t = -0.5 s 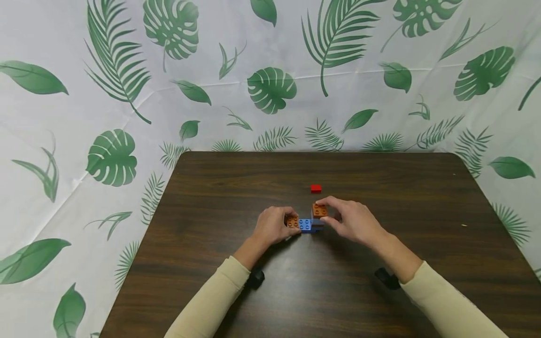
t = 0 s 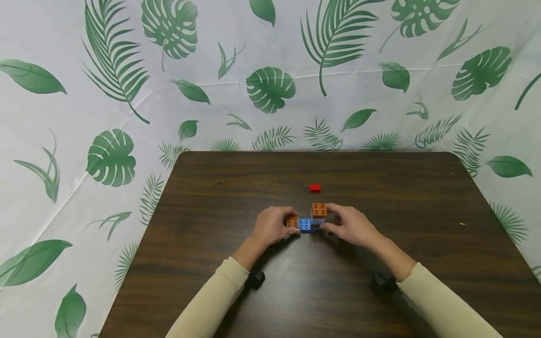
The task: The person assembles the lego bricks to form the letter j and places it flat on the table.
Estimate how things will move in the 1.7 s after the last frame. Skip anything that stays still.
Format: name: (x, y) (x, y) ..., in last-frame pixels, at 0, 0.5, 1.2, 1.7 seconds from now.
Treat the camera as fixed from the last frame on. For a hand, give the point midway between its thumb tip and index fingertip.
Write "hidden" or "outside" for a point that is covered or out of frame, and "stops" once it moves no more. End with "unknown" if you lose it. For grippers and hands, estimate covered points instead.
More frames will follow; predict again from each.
right hand: (322, 218) (325, 209) stops

